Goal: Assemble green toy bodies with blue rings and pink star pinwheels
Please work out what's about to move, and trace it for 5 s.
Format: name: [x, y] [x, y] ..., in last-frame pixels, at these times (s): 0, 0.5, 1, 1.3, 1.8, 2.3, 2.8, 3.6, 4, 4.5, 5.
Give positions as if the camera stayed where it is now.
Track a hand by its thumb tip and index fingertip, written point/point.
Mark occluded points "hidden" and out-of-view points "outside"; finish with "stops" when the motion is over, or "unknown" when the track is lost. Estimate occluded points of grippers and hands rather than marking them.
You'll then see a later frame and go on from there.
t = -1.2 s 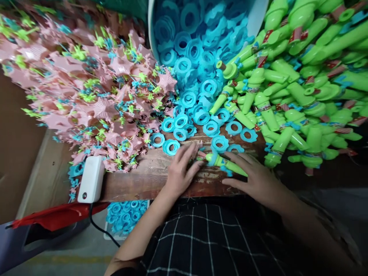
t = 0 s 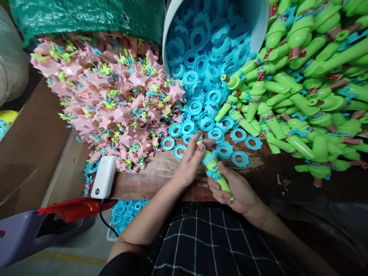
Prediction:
green toy body: [217, 173] [217, 161] [218, 170] [220, 170] [222, 178] [218, 181] [212, 178] [224, 191] stops
green toy body: [225, 108] [225, 108] [225, 108] [225, 108] [225, 108] [225, 108] [225, 108] [225, 108] [242, 107] [203, 172] [204, 181]
blue ring: [210, 158] [212, 157] [211, 165] [213, 165] [215, 175] [211, 178] [206, 176] [214, 180] [214, 180] hidden hidden
blue ring: hidden hidden hidden hidden [179, 145] [179, 145] [179, 145] [182, 138] [174, 151] [194, 161] [194, 175]
pink star pinwheel: hidden [176, 91] [172, 128] [143, 88] [194, 168] [195, 168] [196, 168] [199, 166] stops
left hand: [204, 141]/[201, 126] [177, 104]/[173, 94] [175, 135]/[171, 124] [151, 98]/[148, 84] [193, 172]/[197, 156] [193, 172]/[198, 154] [194, 173]/[197, 154] [191, 145]/[196, 141] [175, 149]/[170, 157] [182, 149]/[183, 141] [184, 122]/[183, 104]
right hand: [216, 163]/[210, 175] [216, 166]/[214, 164] [215, 174]/[216, 170] [217, 174]/[217, 170] [221, 181]/[220, 175] [219, 185]/[218, 176] [216, 184]/[217, 174] [238, 119]/[229, 113] [233, 111]/[235, 104] [199, 181]/[196, 163] [203, 188]/[199, 180]

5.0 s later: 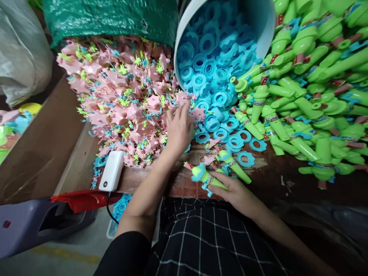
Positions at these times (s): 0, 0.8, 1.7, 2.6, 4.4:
green toy body: [229, 187] [229, 187] hidden [233, 166] hidden
green toy body: [209, 178] [225, 179] [209, 168] [229, 177] hidden
blue ring: [199, 172] [215, 174] [204, 167] [225, 179] hidden
pink star pinwheel: [213, 143] [213, 143] [213, 143] [205, 150] hidden
pink star pinwheel: [209, 159] [209, 159] [209, 159] [216, 164] hidden
pink star pinwheel: [185, 119] [199, 166] [196, 167] [205, 182] hidden
left hand: [193, 120]/[193, 104] [198, 168]/[201, 155] [198, 168]/[201, 153] [192, 157]/[192, 144] [195, 155]/[197, 149]
right hand: [209, 184]/[204, 177] [223, 182]/[220, 172] [214, 170]/[216, 172] [238, 171]/[232, 148] [241, 113]/[246, 99]

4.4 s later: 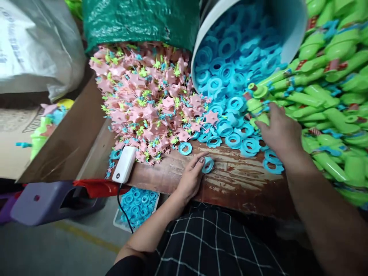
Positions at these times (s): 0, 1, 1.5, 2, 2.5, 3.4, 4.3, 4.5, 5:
green toy body: [260, 113] [217, 181] [171, 237] [220, 201] [239, 187] [230, 182] [243, 176] stops
green toy body: hidden hidden hidden hidden hidden hidden [261, 126] [270, 122] [216, 175]
blue ring: [206, 164] [205, 170] [166, 227] [213, 187] [224, 177] [215, 171] [233, 164] stops
blue ring: [185, 148] [185, 148] [185, 148] [185, 148] [185, 148] [185, 148] [190, 146] [193, 151] [210, 167]
pink star pinwheel: hidden [178, 129] [185, 134] [209, 165] [211, 167] [210, 167] [219, 153] stops
left hand: [205, 158]/[208, 152] [185, 139]/[186, 126] [186, 135]/[174, 117] [210, 168]/[207, 146] [213, 168]/[216, 161] [212, 172]/[216, 158] [195, 153]/[193, 150] [197, 156]/[194, 153] [205, 155]/[207, 144]
right hand: [258, 119]/[266, 104] [217, 177]/[214, 171] [194, 248]/[190, 236] unknown

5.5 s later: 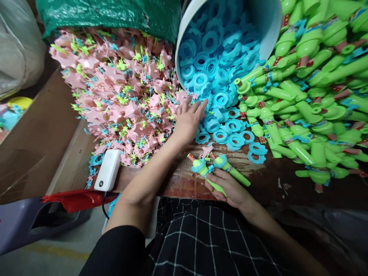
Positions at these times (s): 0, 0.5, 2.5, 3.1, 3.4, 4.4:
green toy body: [209, 177] [222, 171] [228, 165] stops
green toy body: hidden hidden [258, 130] [213, 180] [201, 175] [219, 178]
blue ring: [199, 166] [212, 168] [215, 158] stops
blue ring: hidden hidden [183, 136] [206, 167] [193, 172] [209, 173]
pink star pinwheel: [197, 112] [193, 156] [200, 152] stops
pink star pinwheel: hidden hidden hidden [180, 128] [178, 129] [195, 166]
left hand: [200, 115]/[205, 102] [195, 158]/[191, 138] [188, 140]/[183, 148] [199, 154]/[204, 144] [183, 130]/[176, 120] [194, 166]/[196, 156]
right hand: [205, 173]/[207, 177] [220, 176]/[219, 180] [239, 146]/[237, 135] [211, 170]/[203, 179] [198, 175]/[202, 179] [217, 180]/[214, 172]

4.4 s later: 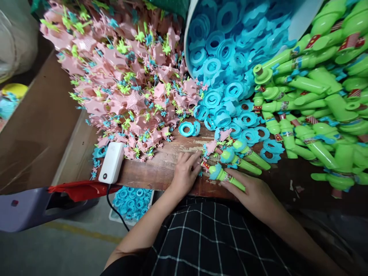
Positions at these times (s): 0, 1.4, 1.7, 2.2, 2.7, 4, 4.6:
green toy body: [252, 155] [249, 155] [244, 157] hidden hidden hidden hidden
green toy body: [227, 177] [241, 170] [238, 173] hidden hidden hidden hidden
blue ring: [240, 145] [239, 148] [238, 153] hidden hidden hidden hidden
blue ring: [228, 155] hidden [232, 162] hidden hidden hidden hidden
blue ring: [216, 172] [235, 167] [235, 174] hidden hidden hidden hidden
pink star pinwheel: [225, 135] [223, 138] [222, 143] hidden hidden hidden hidden
pink star pinwheel: [210, 147] hidden [213, 157] hidden hidden hidden hidden
pink star pinwheel: [201, 163] [215, 158] [217, 179] hidden hidden hidden hidden
left hand: [200, 163]/[203, 153] [206, 161]/[205, 140] [196, 146]/[198, 133] [202, 137]/[204, 125] [207, 140]/[204, 125] [204, 151]/[196, 132] [180, 98]/[188, 92]
right hand: [225, 180]/[221, 170] [243, 170]/[237, 154] [240, 164]/[238, 141] unknown

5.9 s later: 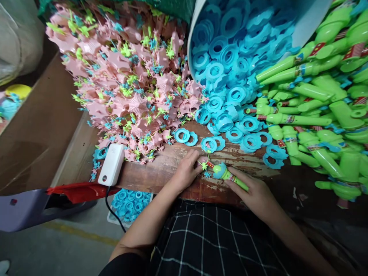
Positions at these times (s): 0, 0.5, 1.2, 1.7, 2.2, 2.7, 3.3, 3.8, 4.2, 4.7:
green toy body: [230, 176] [216, 164] [256, 179] stops
green toy body: hidden hidden [281, 134] [279, 131] [222, 177] [213, 167] [225, 171] [228, 172] [232, 172] [235, 178]
blue ring: [220, 171] [214, 165] [242, 160] stops
blue ring: hidden hidden hidden [194, 148] [216, 170] [207, 163] [218, 165] [219, 165] [224, 165] [226, 172]
pink star pinwheel: [204, 163] [202, 162] [226, 150] stops
pink star pinwheel: hidden hidden hidden hidden hidden [191, 98] [197, 141] [200, 148] [196, 143] [208, 161]
left hand: [200, 164]/[207, 157] [200, 164]/[207, 153] [212, 152]/[223, 145] [200, 145]/[203, 137] [215, 167]/[213, 144] [196, 114]/[197, 91] [186, 146]/[198, 132] [183, 154]/[188, 142] [198, 148]/[204, 144] [211, 163]/[212, 151]
right hand: [228, 180]/[226, 167] [233, 170]/[225, 171] [285, 125]/[281, 121] [279, 119]/[280, 110] [220, 184]/[220, 172] [210, 171]/[207, 161] [223, 177]/[220, 168] [225, 176]/[223, 167] [229, 176]/[229, 168] [233, 182]/[230, 172]

